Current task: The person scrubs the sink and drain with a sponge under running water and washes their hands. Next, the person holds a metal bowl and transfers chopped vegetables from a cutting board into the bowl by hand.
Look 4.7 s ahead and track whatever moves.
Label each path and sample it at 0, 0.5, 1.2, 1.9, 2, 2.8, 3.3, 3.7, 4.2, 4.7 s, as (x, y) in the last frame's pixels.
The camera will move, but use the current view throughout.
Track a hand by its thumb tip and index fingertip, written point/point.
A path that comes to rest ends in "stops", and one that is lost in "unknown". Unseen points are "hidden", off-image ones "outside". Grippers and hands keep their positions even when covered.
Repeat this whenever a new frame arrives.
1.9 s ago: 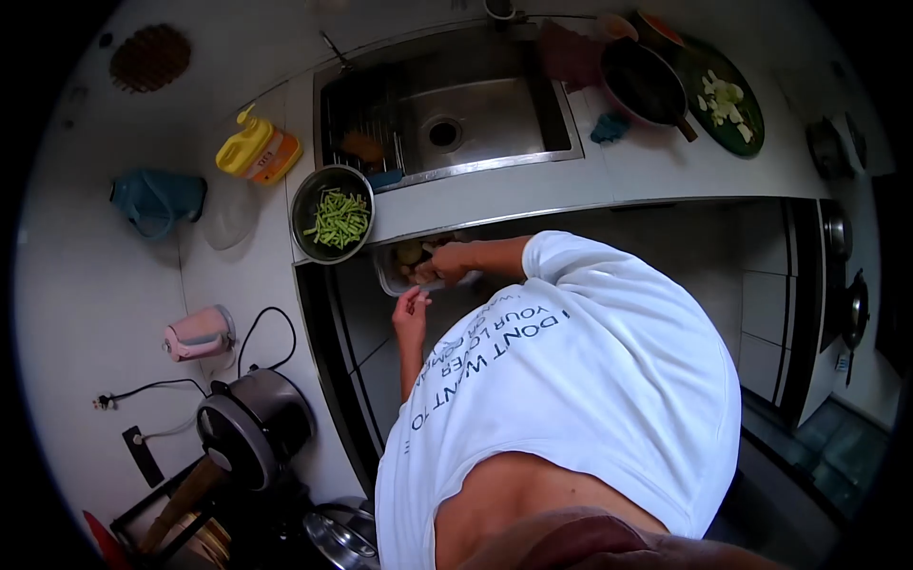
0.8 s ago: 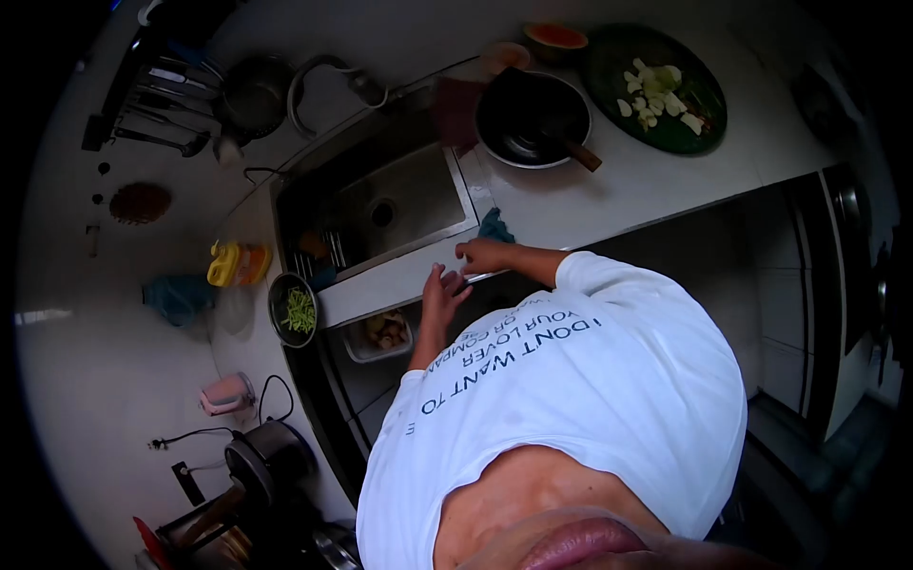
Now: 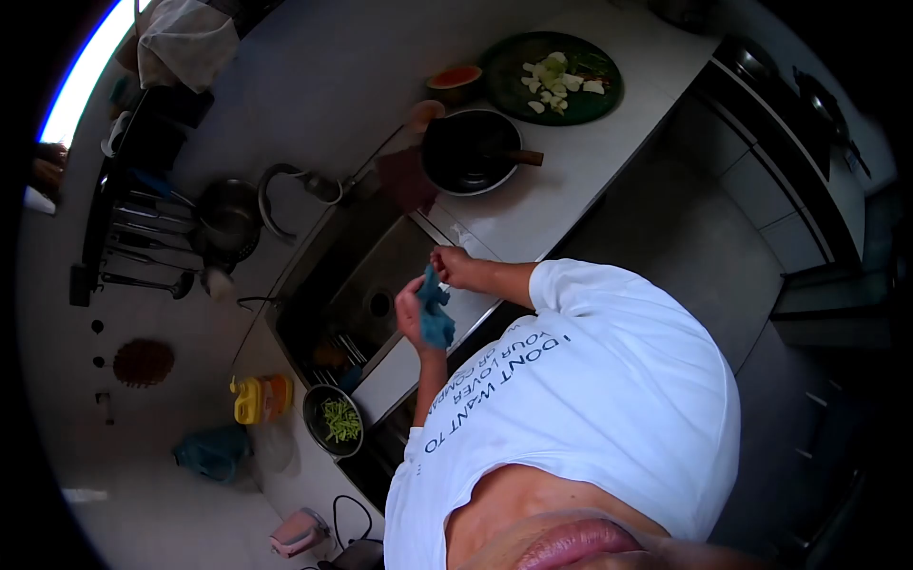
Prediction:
teal cloth: (434, 309) (420, 318) (387, 313) (364, 380) (368, 372) (474, 267) (479, 264) (485, 260) (485, 266) (477, 134)
cleaver with wooden handle: (488, 154) (488, 154) (488, 154) (488, 154) (488, 154) (489, 103) (520, 2) (499, 12) (489, 21) (481, 5)
left hand: (414, 298)/(425, 283) (398, 304)/(411, 306) (355, 323)/(354, 300) (376, 384)/(365, 378) (387, 375)/(379, 365) (491, 286)/(481, 273) (493, 279)/(479, 276) (504, 282)/(487, 280) (504, 287)/(485, 285) (471, 171)/(456, 170)
right hand: (434, 247)/(429, 252) (437, 319)/(437, 316) (407, 288)/(394, 297) (493, 249)/(494, 239) (511, 212)/(508, 197) (544, 107)/(542, 102) outside outside outside outside

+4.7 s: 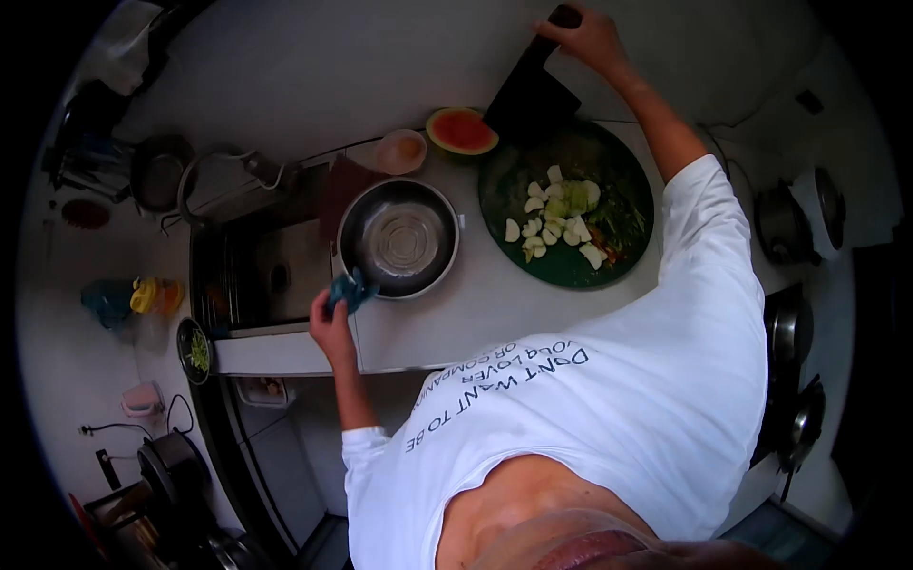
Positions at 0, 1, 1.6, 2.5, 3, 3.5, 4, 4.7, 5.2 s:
teal cloth: (348, 292) hidden (390, 313) (363, 327) (324, 323) (342, 293) stops
cleaver with wooden handle: (532, 88) (435, 226) (550, 86) (542, 104) stops
left hand: (341, 302)/(329, 289) (280, 283)/(365, 231) (332, 333)/(364, 305) (323, 348)/(338, 323) (284, 342)/(300, 317) (337, 310)/(342, 298) (274, 350)/(285, 332) (304, 467)/(292, 456) (296, 481)/(290, 473)
right hand: (539, 27)/(550, 21) (489, 41)/(505, 70) (565, 28)/(573, 30) (545, 52)/(559, 52) (504, 255)/(510, 265) (452, 354)/(463, 334) (424, 339)/(430, 326) (323, 394)/(311, 391) (291, 361)/(291, 358)

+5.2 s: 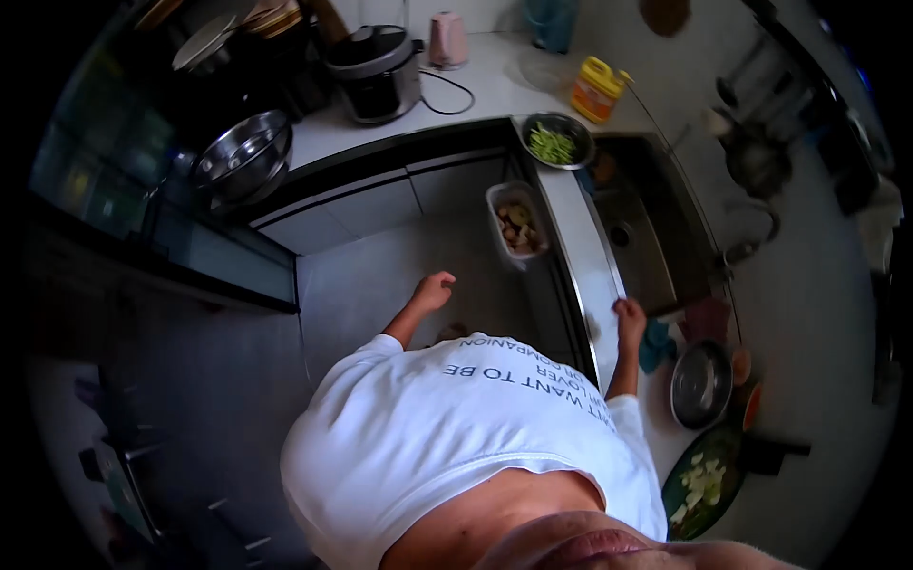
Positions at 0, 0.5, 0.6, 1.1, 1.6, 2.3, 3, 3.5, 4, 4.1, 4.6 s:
steel bowl with pink outside: (700, 385) (700, 385) (700, 385) (700, 385) (700, 385) (700, 385) (700, 385) (702, 384) (698, 368) (689, 352) (594, 302)
left hand: (447, 288)/(453, 278) (401, 267)/(403, 264) (405, 274)/(405, 273) (435, 276)/(436, 275) (439, 304)/(439, 300) (392, 295)/(394, 290) (341, 318)/(337, 317) (340, 342)/(338, 342) (380, 302)/(380, 300) (420, 287)/(422, 284) (527, 288)/(533, 294)
right hand: (618, 304)/(616, 301) (525, 348)/(534, 349) (541, 335)/(547, 335) (533, 440)/(536, 444) (534, 467)/(534, 469) (536, 439)/(536, 439) (658, 373)/(650, 377) (681, 397)/(675, 392) (665, 403)/(657, 403) (657, 398)/(647, 399) (573, 380)/(564, 373)

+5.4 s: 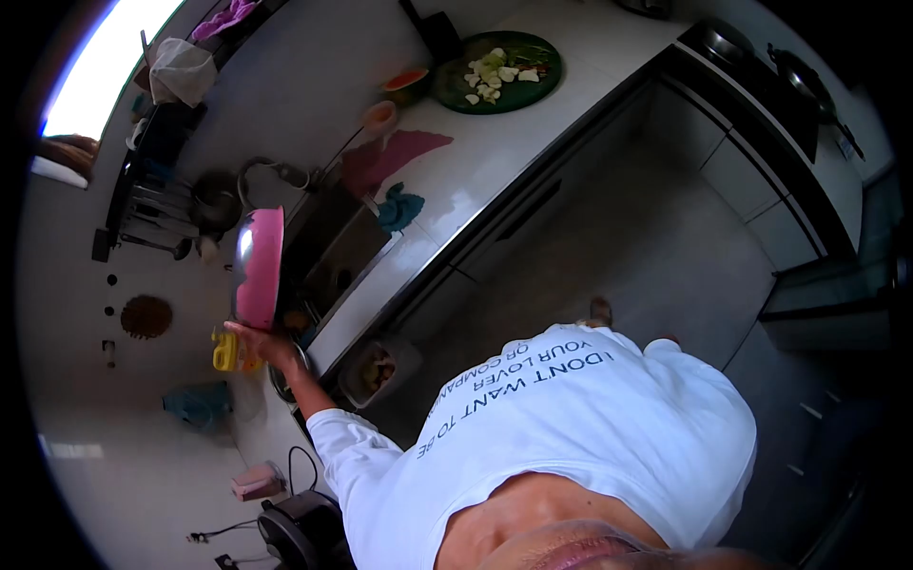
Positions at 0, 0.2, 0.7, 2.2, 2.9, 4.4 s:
cleaver with wooden handle: (435, 31) (435, 31) (435, 31) (435, 31) (435, 31) outside
steel bowl with pink outside: (260, 269) (298, 248) (467, 188) (491, 137) (493, 145) (508, 137)
left hand: (262, 320)/(230, 322) (319, 293)/(306, 287) (474, 221)/(484, 219) (509, 170)/(515, 171) (520, 182)/(521, 182) (552, 157)/(552, 162)
right hand: (656, 342)/(658, 344) (642, 292)/(638, 292) (685, 262)/(685, 264) (630, 132)/(631, 136) (530, 48)/(529, 54) outside

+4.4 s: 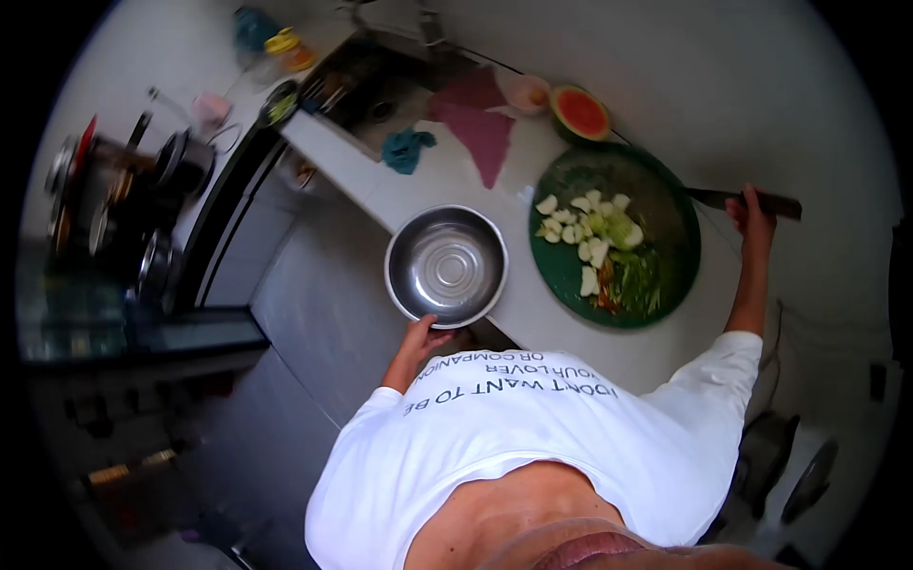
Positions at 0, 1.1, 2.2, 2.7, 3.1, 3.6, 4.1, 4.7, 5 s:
cleaver with wooden handle: (725, 199) (749, 275) (736, 322) (706, 360) (694, 370) (689, 372) (731, 336) stops
steel bowl with pink outside: (447, 266) (453, 265) (450, 261) (453, 265) (453, 272) (449, 270) (453, 273) (466, 276) (471, 262)
round green cutting board: (615, 235) (615, 235) (615, 235) (615, 235) (615, 235) (615, 235) (613, 231) (601, 241) (599, 245)
chopped green vegetables: (635, 279) (635, 279) (635, 279) (635, 279) (635, 279) (635, 279) (638, 277) (629, 294) (631, 297)
left hand: (434, 316)/(441, 315) (442, 316)/(450, 322) (436, 315)/(443, 317) (435, 317)/(441, 317) (436, 321)/(442, 321) (429, 320)/(435, 320) (435, 326)/(441, 328) (455, 327)/(458, 327) (473, 314)/(477, 313)
right hand: (745, 184)/(742, 188) (771, 237)/(767, 248) (719, 321)/(732, 316) (695, 378)/(705, 377) (677, 392)/(679, 388) (671, 393)/(670, 379) (691, 212)/(694, 212) (680, 185)/(690, 190) (679, 193)/(687, 196)

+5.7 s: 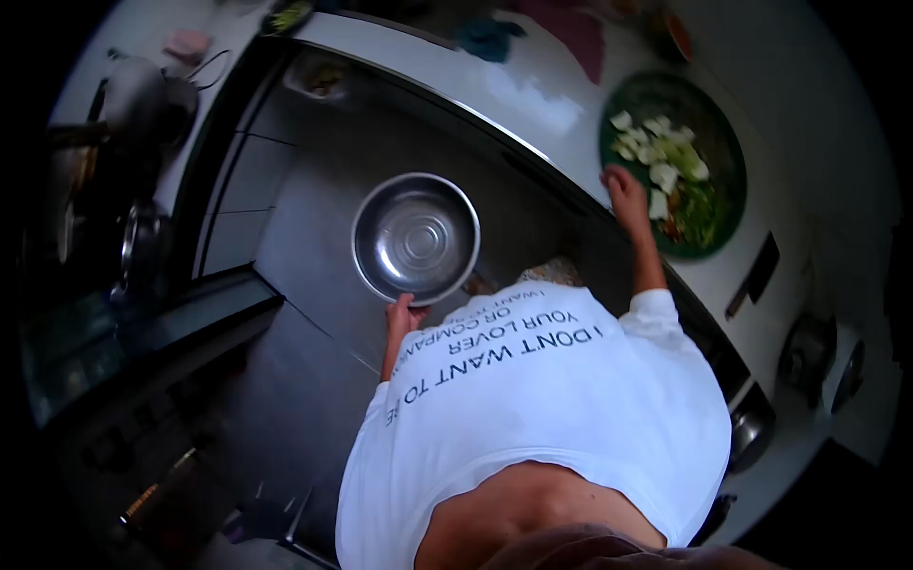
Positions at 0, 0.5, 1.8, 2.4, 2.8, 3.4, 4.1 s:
steel bowl with pink outside: (415, 239) (327, 228) (272, 132) (375, 159) (537, 242) (599, 274) (602, 280)
orange-brown sponge: hidden hidden hidden (612, 222) (745, 239) (715, 222) hidden
left hand: (410, 295)/(415, 291) (333, 276)/(336, 271) (259, 163)/(265, 165) (331, 177)/(340, 178) (493, 258)/(494, 259) (566, 292)/(567, 290) (573, 295)/(573, 295)
right hand: (611, 177)/(606, 169) (401, 90)/(402, 88) outside (600, 230)/(610, 238) (743, 252)/(756, 247) (718, 245)/(719, 228) (636, 311)/(639, 296)

